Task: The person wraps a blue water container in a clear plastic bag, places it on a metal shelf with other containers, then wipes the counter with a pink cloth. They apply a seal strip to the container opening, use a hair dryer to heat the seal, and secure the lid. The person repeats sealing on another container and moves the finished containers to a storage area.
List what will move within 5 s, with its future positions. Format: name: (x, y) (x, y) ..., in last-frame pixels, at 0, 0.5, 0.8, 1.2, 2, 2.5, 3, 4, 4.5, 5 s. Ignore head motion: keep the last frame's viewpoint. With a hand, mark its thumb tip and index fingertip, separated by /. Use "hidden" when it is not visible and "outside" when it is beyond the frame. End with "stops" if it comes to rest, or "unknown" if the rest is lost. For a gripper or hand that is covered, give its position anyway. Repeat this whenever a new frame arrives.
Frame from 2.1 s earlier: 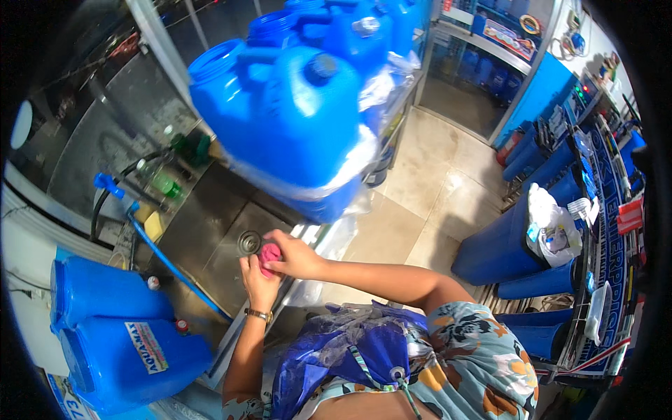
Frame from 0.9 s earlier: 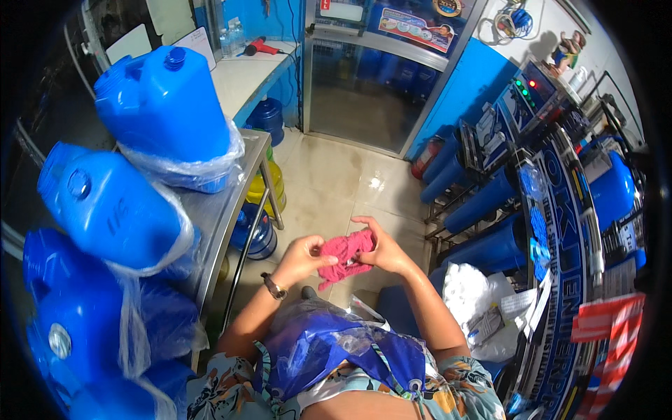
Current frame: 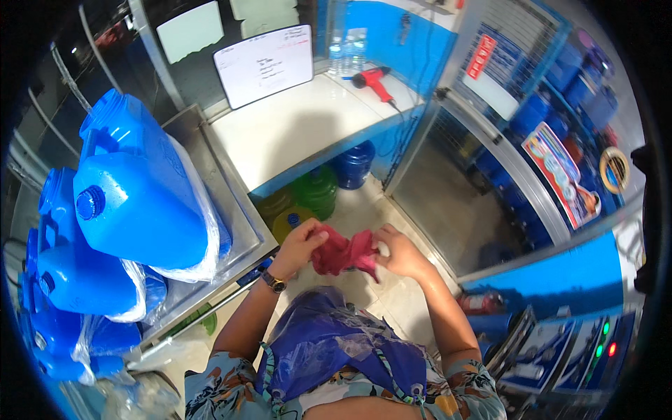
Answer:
pink cloth: (344, 252) (306, 213) (282, 159) (271, 154) (240, 139) (329, 105) (332, 125) (379, 114) (338, 121) (321, 119)
left hand: (325, 234)/(329, 234) (310, 184)/(310, 186) (249, 150)/(240, 148) (270, 179)/(262, 174) (304, 203)/(295, 198) (305, 192)/(299, 186) (314, 167)/(310, 161) (323, 171)/(317, 166) (322, 167)/(316, 161) (320, 178)/(311, 173)
right hand: (369, 256)/(372, 239) (331, 206)/(327, 197) (310, 135)/(307, 132) (277, 186)/(254, 176) (234, 149)/(226, 136) (322, 108)/(329, 96) (328, 132)/(325, 118) (377, 117)/(378, 108) (340, 121)/(333, 107) (311, 130)/(304, 116)

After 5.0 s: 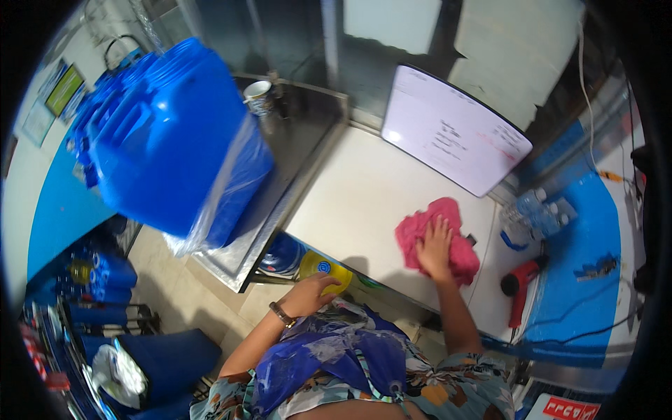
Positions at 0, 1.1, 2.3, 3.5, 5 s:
pink cloth: (437, 241) (343, 223) (349, 224) (235, 242) (337, 124)
left hand: (335, 297)/(339, 283) (204, 263)/(182, 244) (108, 159)/(102, 150) (105, 158)/(100, 147) (102, 169)/(97, 154)
right hand: (417, 239)/(430, 219) (324, 232)/(324, 208) (334, 231)/(333, 208) (244, 247)/(250, 227) (328, 136)/(326, 127)

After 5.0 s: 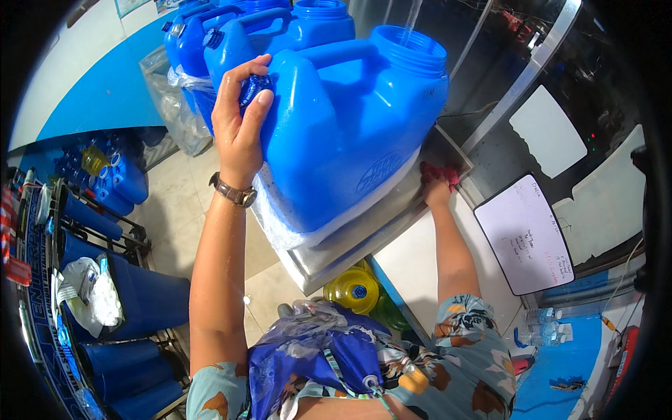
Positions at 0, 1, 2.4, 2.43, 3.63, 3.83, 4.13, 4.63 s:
pink cloth: (439, 175) (420, 194) stops
left hand: (267, 92)/(264, 66) (283, 91)/(276, 67) (279, 97)/(272, 72) (278, 97)/(272, 72) (279, 89)/(273, 66) stops
right hand: (427, 181)/(428, 172) (411, 205)/(411, 191) (408, 213)/(411, 196) stops

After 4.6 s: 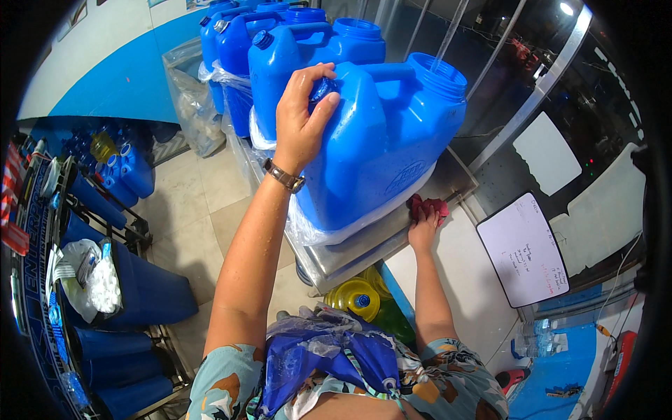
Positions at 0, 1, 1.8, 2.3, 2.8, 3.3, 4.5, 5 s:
right hand: (415, 223)/(421, 207) (414, 223)/(420, 206) (416, 222)/(422, 206) (421, 221)/(425, 203) (421, 221)/(426, 204) (421, 219)/(426, 207) (428, 141)/(427, 140) (430, 147)/(428, 146)

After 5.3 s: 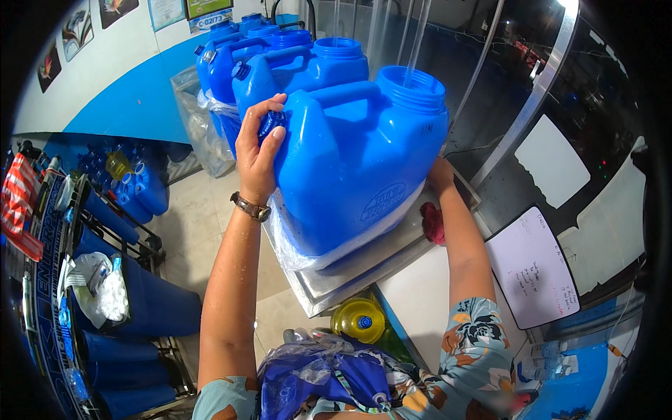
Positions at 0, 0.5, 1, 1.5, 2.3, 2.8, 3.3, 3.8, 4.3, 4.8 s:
blue water container: (357, 166) (357, 166) (357, 166) (357, 166) (357, 166) (357, 166) (352, 168) (319, 203) (310, 202) (304, 205)
blue screw lid: hidden hidden hidden hidden hidden hidden hidden (382, 164) (382, 164) (364, 206)
right hand: (429, 164)/(428, 163) (429, 164)/(428, 161) (428, 159)/(428, 158) (403, 135)/(403, 132) (420, 161)/(419, 153) (407, 143)/(407, 131) (428, 134)/(408, 131) (419, 179)/(418, 163) (407, 161)/(408, 160) (360, 233)/(355, 227)

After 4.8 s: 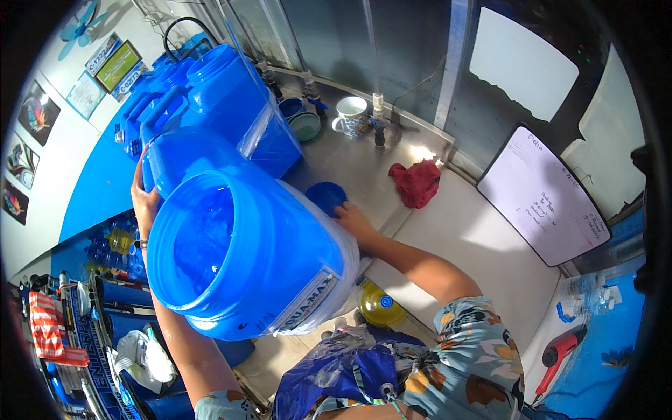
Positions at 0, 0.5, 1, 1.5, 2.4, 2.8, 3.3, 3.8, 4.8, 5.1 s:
blue water container: (250, 236) (251, 235) (258, 227) (230, 267) (241, 270) (246, 233) (250, 239) (254, 244) stops
blue screw lid: (326, 198) (324, 179) (368, 163) (275, 132) (181, 242) (188, 239) stops
gray-green round lid: (304, 127) (304, 127) (304, 127) (304, 127) (304, 127) (304, 127) (333, 193) (344, 213) (344, 213) (335, 208)
left hand: (166, 173)/(150, 152) (166, 172)/(151, 151) (171, 174)/(155, 145) (154, 226)/(136, 172) (170, 274)/(154, 213) (150, 297)/(131, 233) unknown
right hand: (336, 224)/(330, 219) (335, 202)/(326, 191) (368, 143)/(387, 121) (305, 86)/(293, 102) (264, 98)/(255, 118) (317, 154)/(311, 138) (337, 199)/(334, 192) (369, 120)/(369, 120) (304, 170)/(312, 168) (329, 185)/(331, 176)

